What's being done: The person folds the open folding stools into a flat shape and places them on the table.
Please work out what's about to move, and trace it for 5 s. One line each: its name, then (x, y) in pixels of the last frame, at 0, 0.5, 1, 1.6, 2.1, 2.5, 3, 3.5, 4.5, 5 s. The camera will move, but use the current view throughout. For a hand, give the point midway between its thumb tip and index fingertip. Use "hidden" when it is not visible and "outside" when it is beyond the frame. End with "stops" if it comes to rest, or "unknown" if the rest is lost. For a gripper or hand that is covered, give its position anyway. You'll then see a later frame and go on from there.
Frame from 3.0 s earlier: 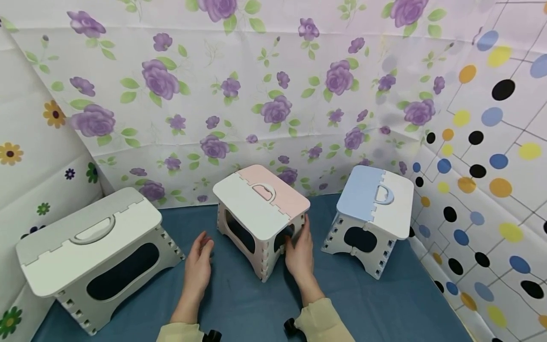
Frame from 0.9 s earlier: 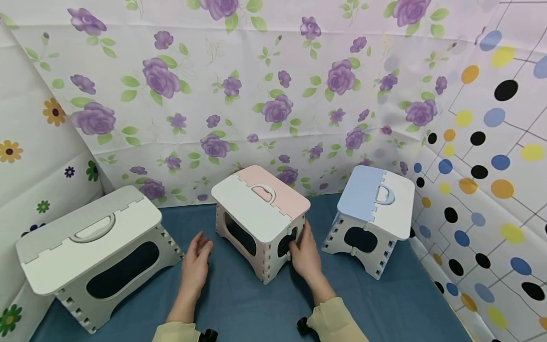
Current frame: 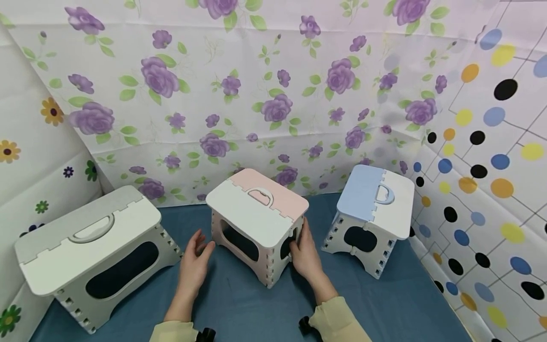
pink and white folding stool: (257, 224) (250, 230) (245, 233) (243, 233) (243, 232) (242, 232) (243, 232) (243, 231) (247, 231) (248, 231)
left hand: (205, 233) (207, 234) (207, 239) (206, 241) (207, 242) (206, 243) (206, 243) (207, 243) (216, 251) (219, 257)
right hand: (295, 225) (293, 222) (288, 220) (287, 219) (286, 241) (281, 253) (276, 260) (276, 256) (280, 253) (281, 255)

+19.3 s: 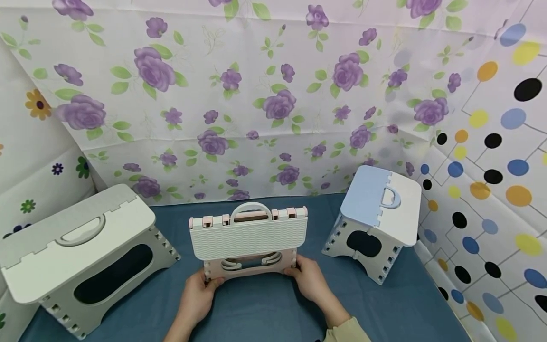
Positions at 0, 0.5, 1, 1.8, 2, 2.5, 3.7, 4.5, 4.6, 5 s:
left hand: (223, 270) (213, 265) (216, 262) (216, 266) (216, 266) (214, 268) (213, 271) (216, 265) stops

